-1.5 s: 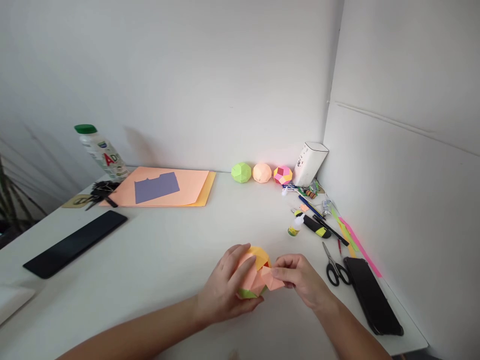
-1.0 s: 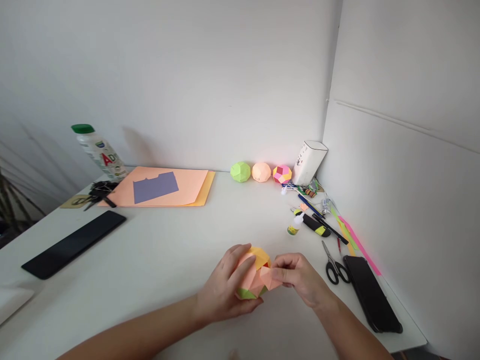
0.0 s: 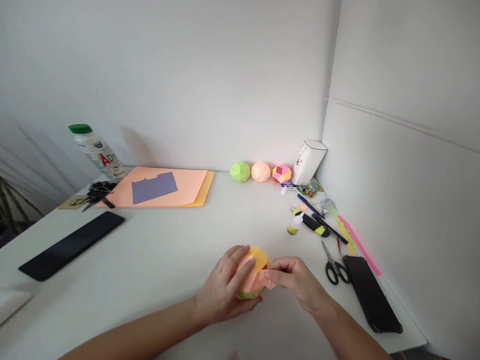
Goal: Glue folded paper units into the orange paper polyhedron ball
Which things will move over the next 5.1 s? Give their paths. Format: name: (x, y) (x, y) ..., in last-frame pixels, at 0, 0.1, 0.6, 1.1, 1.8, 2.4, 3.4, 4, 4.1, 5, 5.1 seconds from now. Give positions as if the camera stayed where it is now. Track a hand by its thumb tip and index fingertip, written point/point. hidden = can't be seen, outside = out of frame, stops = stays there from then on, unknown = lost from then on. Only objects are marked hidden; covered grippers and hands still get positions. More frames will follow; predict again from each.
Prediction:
left hand: (258, 292)/(256, 262) (258, 290)/(256, 261) (259, 296)/(256, 257) (259, 298)/(257, 257) (260, 302)/(261, 260) (262, 305)/(261, 261) (262, 306)/(261, 258) (261, 307)/(262, 259) (261, 306)/(262, 260) (259, 303)/(264, 261) (259, 302)/(264, 261)
right hand: (264, 272)/(267, 284) (263, 271)/(266, 284) (262, 271)/(263, 287) (263, 264)/(266, 281) (262, 274)/(272, 288) (264, 275)/(276, 289) (261, 275)/(270, 290) (260, 277)/(264, 288) stops

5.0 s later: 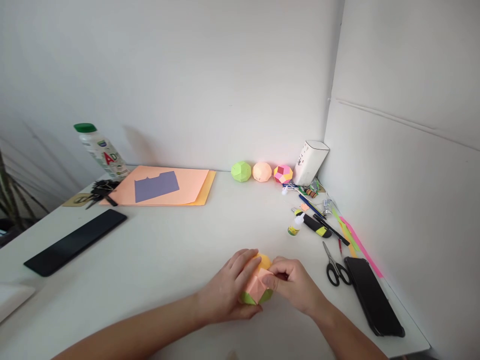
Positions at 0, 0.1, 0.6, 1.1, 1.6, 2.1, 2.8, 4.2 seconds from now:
left hand: (259, 303)/(264, 260) (259, 302)/(264, 261) (262, 304)/(263, 259) (265, 316)/(260, 257) (254, 316)/(258, 259) (252, 322)/(262, 258) (253, 317)/(257, 255) (261, 320)/(261, 260)
right hand: (261, 275)/(264, 288) (260, 275)/(265, 289) (261, 276)/(270, 291) (260, 278)/(275, 292) (263, 277)/(277, 291) (261, 285)/(277, 301) (263, 283)/(267, 293) (271, 282)/(280, 291)

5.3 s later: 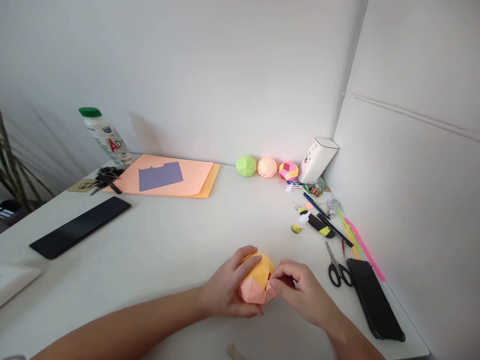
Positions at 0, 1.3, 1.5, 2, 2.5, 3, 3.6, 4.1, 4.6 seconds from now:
left hand: (261, 319)/(263, 257) (260, 324)/(263, 259) (259, 323)/(262, 257) (260, 321)/(262, 258) (265, 307)/(265, 257) (264, 290)/(271, 261) (258, 285)/(272, 261) (246, 276)/(261, 253) (249, 279)/(262, 254)
right hand: (272, 280)/(273, 290) (270, 281)/(276, 280) (273, 279)/(280, 282) (273, 280)/(279, 281) (271, 278)/(279, 283) (270, 275)/(280, 281) (269, 273)/(277, 279) (270, 265)/(273, 272) (269, 271)/(275, 274)

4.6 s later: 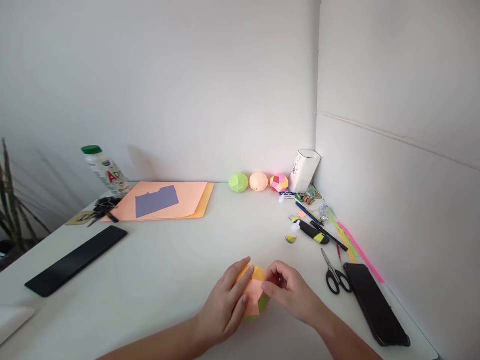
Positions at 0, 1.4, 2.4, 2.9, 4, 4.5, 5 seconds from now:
orange, peach and green paper polyhedron ball: (253, 292) (252, 291) (252, 291) (253, 289) (247, 267) (248, 270) (250, 279)
left hand: (243, 293)/(254, 266) (246, 299)/(258, 271) (246, 299)/(258, 271) (248, 309)/(253, 266) (237, 271)/(241, 246) (254, 294)/(246, 251) (246, 303)/(251, 255)
right hand: (263, 282)/(269, 285) (261, 283)/(269, 290) (261, 284)/(269, 291) (261, 281)/(269, 289) (262, 270)/(264, 281) (257, 287)/(260, 292) (265, 280)/(264, 291)

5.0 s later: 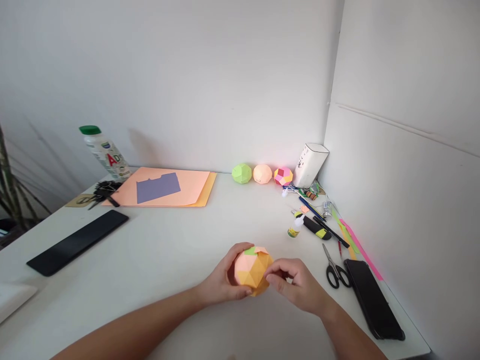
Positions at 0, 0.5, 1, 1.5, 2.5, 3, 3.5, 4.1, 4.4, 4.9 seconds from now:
orange, peach and green paper polyhedron ball: (253, 271) (253, 274) (253, 273) (254, 274) (254, 279) (254, 279) (254, 275) (255, 274) (255, 273) (258, 281)
left hand: (249, 294)/(255, 248) (249, 301)/(256, 250) (251, 301)/(255, 252) (252, 307)/(257, 255) (249, 315)/(258, 259) (250, 313)/(257, 259) (253, 302)/(255, 255) (253, 300)/(254, 256) (253, 297)/(254, 255) (250, 312)/(257, 261)
right hand: (268, 274)/(267, 284) (269, 270)/(260, 263) (270, 273)/(261, 261) (268, 283)/(259, 268) (274, 281)/(269, 281) (274, 279)/(272, 285) (280, 285)/(266, 279) (334, 287)/(349, 276) (369, 313)/(468, 346) (279, 275)/(271, 266)

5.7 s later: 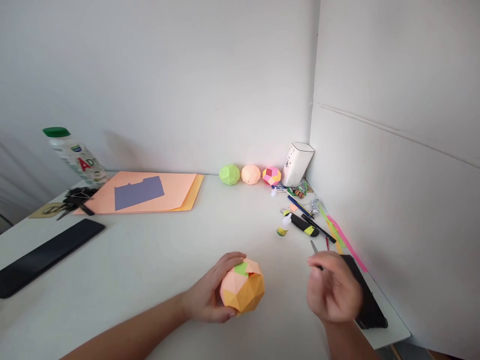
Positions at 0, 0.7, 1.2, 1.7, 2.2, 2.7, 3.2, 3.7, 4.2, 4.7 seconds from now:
left hand: (232, 318)/(245, 262) (235, 313)/(244, 259) (235, 311)/(243, 259) (234, 311)/(243, 258) (235, 313)/(244, 260) (236, 309)/(243, 258) (237, 308)/(241, 258) (240, 312)/(243, 259) stops
right hand: (312, 264)/(316, 255) (264, 274)/(253, 266) (263, 273)/(253, 273) (263, 272)/(254, 277) (263, 274)/(255, 282) (262, 276)/(252, 280) (265, 279)/(252, 281) (259, 273)/(253, 275) (262, 273)/(254, 281) (266, 270)/(259, 282)

